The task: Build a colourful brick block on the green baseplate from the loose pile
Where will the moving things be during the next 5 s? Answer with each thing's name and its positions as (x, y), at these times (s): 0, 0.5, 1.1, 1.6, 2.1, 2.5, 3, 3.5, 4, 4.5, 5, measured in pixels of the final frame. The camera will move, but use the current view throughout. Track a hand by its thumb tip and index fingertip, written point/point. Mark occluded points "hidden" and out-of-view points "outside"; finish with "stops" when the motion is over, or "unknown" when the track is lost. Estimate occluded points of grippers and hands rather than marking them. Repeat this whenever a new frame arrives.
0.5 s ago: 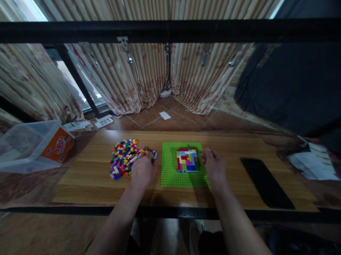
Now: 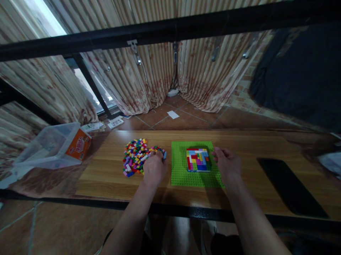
left hand: (164, 160)/(162, 159) (146, 154)/(150, 153) (141, 162)/(146, 158) (139, 167)/(144, 165) (140, 174)/(144, 173) (141, 166)/(146, 165) (126, 159)/(130, 156) (124, 153)/(130, 147) (115, 172)/(119, 162) (126, 178)/(126, 165) (129, 171)/(130, 161)
right hand: (215, 148)/(213, 151) (212, 149)/(211, 149) (208, 149)/(208, 149) (207, 150)/(208, 148) (207, 149)/(207, 149) (207, 150)/(207, 149) (208, 150)/(208, 149) (209, 146)/(207, 145) (207, 147)/(206, 144) (201, 151)/(200, 148) (198, 151)/(197, 149)

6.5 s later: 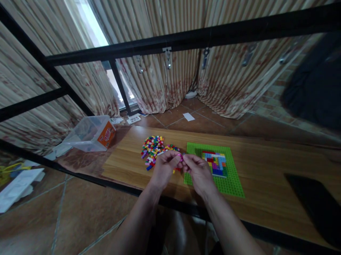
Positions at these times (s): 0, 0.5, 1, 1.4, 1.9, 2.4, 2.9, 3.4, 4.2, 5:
small pink brick: (181, 157) (163, 150) (166, 152) (162, 151) (159, 150) (158, 151) (162, 151) (170, 152) (174, 153) (176, 154)
small dark blue brick: hidden hidden hidden hidden (177, 165) (169, 163) (176, 158) (216, 156) (214, 156) hidden
left hand: (182, 156)/(180, 156) (168, 150)/(165, 151) (167, 153)/(165, 154) (162, 151)/(160, 153) (159, 151)/(157, 153) (160, 152)/(158, 153) (163, 152)/(160, 152) (172, 153)/(170, 153) (176, 155)/(174, 155) (177, 155)/(176, 156)
right hand: (184, 155)/(182, 160) (182, 163)/(180, 164) (177, 164)/(173, 163) (169, 166)/(165, 162) (172, 165)/(170, 163) (170, 164)/(168, 161) (179, 158)/(175, 157) (219, 156)/(215, 156) (217, 155)/(211, 158) (221, 152)/(219, 150)

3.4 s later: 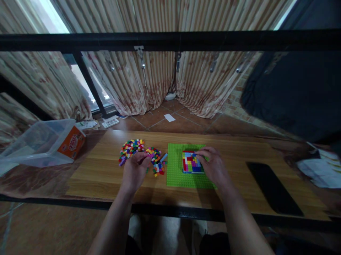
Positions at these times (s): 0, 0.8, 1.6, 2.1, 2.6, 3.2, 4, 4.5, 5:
small pink brick: (151, 156) (155, 156) (158, 157) (164, 160) (180, 163) (194, 156) (194, 156) (194, 158) (195, 159)
left hand: (153, 157)/(151, 158) (157, 159)/(155, 159) (158, 159)/(158, 160) (164, 161)/(164, 162) (178, 162)/(181, 163) (191, 158)/(194, 156) (192, 158)/(194, 158) (195, 164)/(195, 159) (167, 157)/(166, 157)
right hand: (198, 155)/(194, 155) (196, 154)/(191, 158) (199, 151)/(197, 149) (193, 151)/(192, 150) (193, 151)/(193, 150) (206, 149)/(202, 152) (196, 153)/(197, 150) (195, 154)/(196, 151) (202, 151)/(200, 151)

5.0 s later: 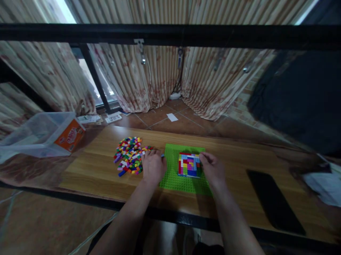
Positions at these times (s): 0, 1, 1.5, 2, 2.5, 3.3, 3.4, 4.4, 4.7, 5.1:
long light blue brick: (163, 157) (179, 157) (184, 161) (190, 163) (197, 164) (196, 164) (195, 163) (195, 168) (194, 169) (186, 166)
left hand: (164, 158)/(164, 157) (179, 158)/(179, 157) (183, 164)/(185, 159) (189, 166)/(191, 161) (193, 168)/(195, 162) (194, 168)/(196, 163) (196, 167)/(196, 162) (199, 175)/(196, 164) (198, 176)/(195, 165) (185, 168)/(181, 163)

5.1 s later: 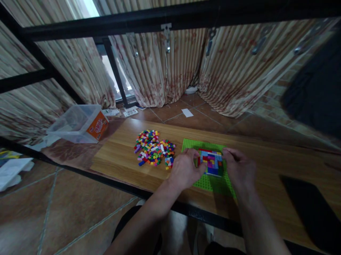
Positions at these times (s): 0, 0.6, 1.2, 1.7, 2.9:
long light blue brick: (204, 162) (192, 156) stops
long white brick: (163, 149) hidden hidden (205, 158) hidden
left hand: (203, 163)/(199, 158) (159, 149)/(163, 143) (161, 147)/(162, 148) (202, 160)/(207, 158) (218, 171)/(218, 162)
right hand: (223, 151)/(221, 150) (216, 148)/(214, 147) (224, 146)/(222, 146) (230, 147)/(225, 147) (238, 150)/(231, 148)

